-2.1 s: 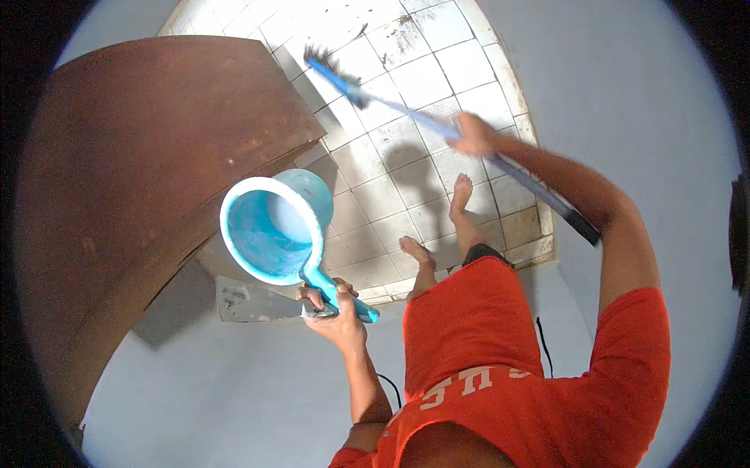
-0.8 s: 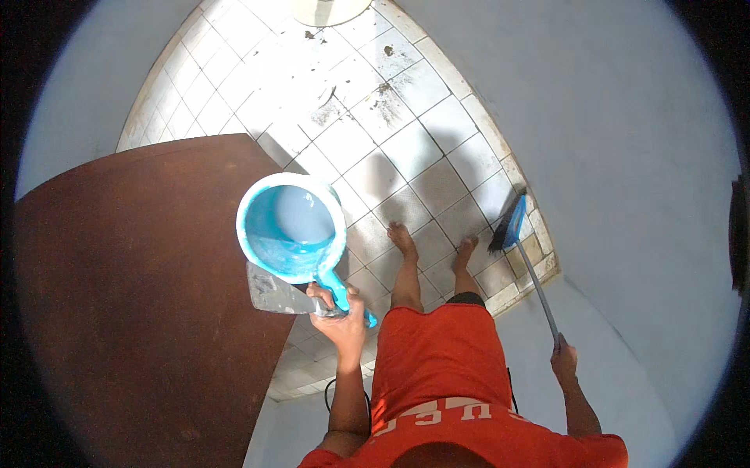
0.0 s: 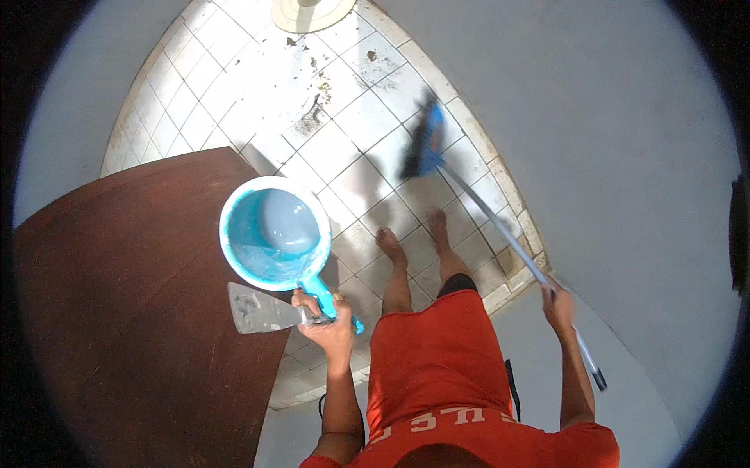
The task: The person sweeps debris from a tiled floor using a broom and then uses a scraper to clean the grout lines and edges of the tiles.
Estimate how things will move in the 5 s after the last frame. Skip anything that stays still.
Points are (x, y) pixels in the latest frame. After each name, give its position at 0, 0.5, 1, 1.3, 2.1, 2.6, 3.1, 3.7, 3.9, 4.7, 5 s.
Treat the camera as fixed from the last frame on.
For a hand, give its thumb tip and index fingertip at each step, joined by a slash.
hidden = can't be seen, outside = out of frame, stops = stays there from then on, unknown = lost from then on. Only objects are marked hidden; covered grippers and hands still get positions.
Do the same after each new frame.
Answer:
blue broom with grey handle: (450, 173) (447, 114) (422, 61) (389, 12) outside outside (395, 52) (305, 43) (343, 78) (321, 112) (300, 145)
turquoise plastic water dipper: (278, 235) (263, 238) (266, 236) (261, 244) (280, 243) (275, 240) (276, 243) (267, 245) (271, 242) (267, 243) (255, 242)
metal scraper: (272, 312) (269, 323) (286, 324) (291, 328) (315, 325) (315, 323) (309, 333) (294, 334) (302, 331) (297, 340) (273, 348)
white sheet of paper: (280, 87) (280, 87) (280, 87) (280, 87) (280, 87) (280, 87) (280, 87) (244, 81) (223, 90) stops
left hand: (334, 292)/(317, 309) (336, 283)/(319, 303) (348, 277)/(331, 296) (350, 272)/(333, 286) (364, 278)/(321, 279) (360, 272)/(328, 277) (363, 271)/(332, 282) (354, 274)/(335, 287) (359, 270)/(326, 280) (356, 272)/(316, 286) (343, 267)/(328, 295)
right hand: (542, 283)/(545, 274) (531, 167)/(532, 163) (503, 78)/(505, 79) (486, 11)/(488, 10) outside outside (528, 79)/(529, 72) (400, 81)/(408, 85) (478, 143)/(476, 143) (441, 163)/(430, 148) (378, 187)/(373, 177)

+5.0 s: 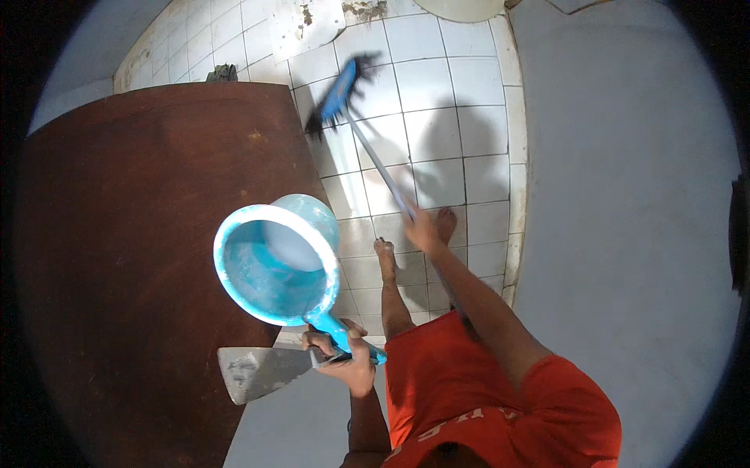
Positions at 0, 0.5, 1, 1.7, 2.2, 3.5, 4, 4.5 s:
blue broom with grey handle: (356, 131) (386, 222) (365, 119) (371, 139) (407, 289) (387, 218) stops
turquoise plastic water dipper: (282, 261) (277, 255) (277, 255) (290, 298) (295, 293) (460, 253) (476, 270) (461, 251)
metal scraper: (272, 369) (268, 368) (244, 349) (223, 338) (228, 327) (437, 251) (434, 309) (477, 323)
left hand: (355, 327)/(331, 340) (354, 324)/(329, 342) (329, 316)/(304, 327) (298, 318)/(276, 330) (305, 327)/(281, 331) (440, 276)/(439, 269) (455, 291)/(456, 286) (453, 271)/(449, 268)
right hand: (407, 214)/(408, 201) (479, 304)/(474, 288) (437, 258)/(439, 240) (401, 279)/(406, 264) (415, 381)/(422, 369) (432, 276)/(442, 273) (437, 312)/(440, 313) (471, 323)/(484, 325)

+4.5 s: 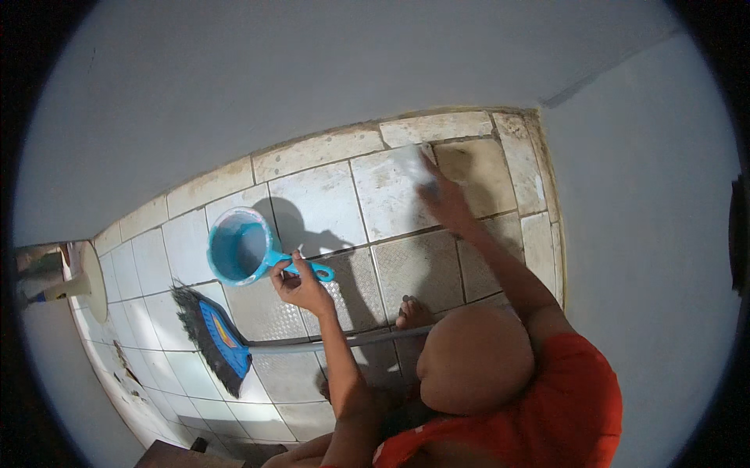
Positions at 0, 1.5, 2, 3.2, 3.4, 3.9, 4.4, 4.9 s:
turquoise plastic water dipper: (244, 247) (215, 270) stops
metal scraper: (418, 173) (437, 148) (458, 128) (487, 150) (484, 150) (488, 136) (483, 142) (490, 131)
left hand: (296, 254)/(291, 261) (85, 336)/(92, 326) (204, 383)/(204, 375) (247, 364)/(244, 363) (251, 359)/(246, 358) (251, 363)/(247, 365) stops
right hand: (419, 188)/(423, 158) (437, 158)/(441, 157) (459, 138)/(463, 135) (490, 160)/(491, 155) (487, 160)/(489, 158) (492, 154)/(490, 139) (489, 154)/(487, 146) (494, 133)/(504, 124)

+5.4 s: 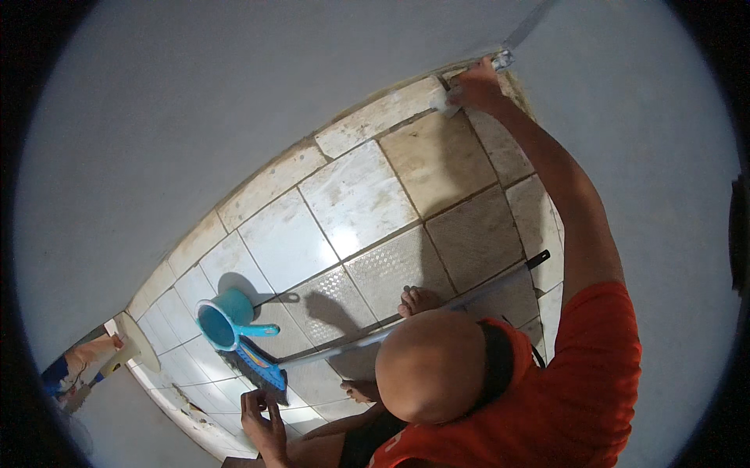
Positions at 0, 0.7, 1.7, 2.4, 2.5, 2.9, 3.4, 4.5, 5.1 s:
metal scraper: (449, 99) (453, 94) (447, 101) (449, 95) (443, 102) (454, 96) (445, 101) (471, 84) (477, 74)
right hand: (452, 101)/(459, 81) (454, 99)/(463, 83) (450, 104)/(463, 84) (449, 100)/(460, 83) (447, 102)/(457, 84) (453, 101)/(467, 84) (457, 109)/(459, 95) (476, 91)/(482, 90) (485, 86)/(488, 82)

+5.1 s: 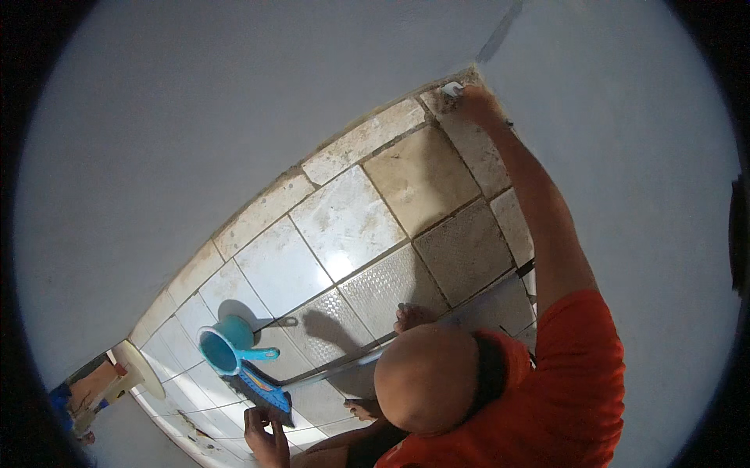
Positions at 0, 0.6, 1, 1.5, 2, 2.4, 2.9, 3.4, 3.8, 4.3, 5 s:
metal scraper: (454, 91) (471, 107) (484, 102) (472, 89) (497, 124) (489, 114) (488, 133) (487, 131) (499, 150) (476, 131) (447, 195)
left hand: (272, 414)/(267, 411) (270, 418)/(265, 415) (272, 414)/(266, 412) (269, 412)/(267, 414) (271, 419)/(267, 417) (271, 423)/(267, 421) (271, 424)/(266, 422) (271, 427)/(266, 425) (271, 429)/(267, 426) (268, 440)/(269, 437) (265, 456)/(268, 449)
right hand: (462, 102)/(465, 97) (480, 116)/(483, 113) (493, 113)/(495, 111) (481, 100)/(487, 97) (505, 135)/(509, 131) (496, 126)/(498, 119) (497, 148)/(501, 138) (497, 142)/(501, 134) (508, 166)/(509, 156) (479, 145)/(488, 141) (453, 196)/(459, 191)

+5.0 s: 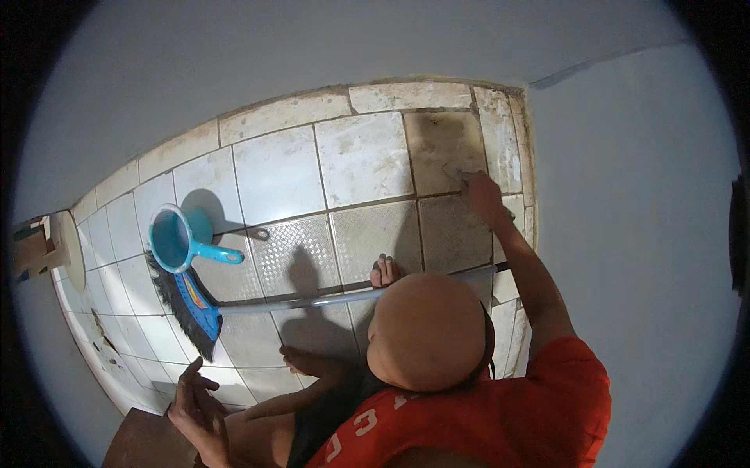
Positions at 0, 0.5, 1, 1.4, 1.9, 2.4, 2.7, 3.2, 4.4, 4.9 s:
metal scraper: (459, 177) (386, 117) (354, 108) (338, 104) (317, 105) (287, 113) (270, 115) (268, 119) (247, 132) (259, 128)
left hand: (198, 379)/(203, 371) (209, 399)/(202, 381) (222, 411)/(213, 396) (224, 416)/(213, 402) (226, 421)/(212, 406) (231, 430)/(221, 418) (230, 430)/(220, 417) (234, 434)/(225, 423) (242, 437)/(230, 425) (244, 440)/(235, 431)
right hand: (465, 180)/(470, 178) (397, 126)/(400, 117) (362, 112)/(362, 103) (351, 106)/(351, 102) (325, 109)/(326, 101) (289, 117)/(287, 107) (274, 119)/(273, 111) (276, 119)/(278, 113) (260, 130)/(262, 126) (266, 130)/(267, 123)

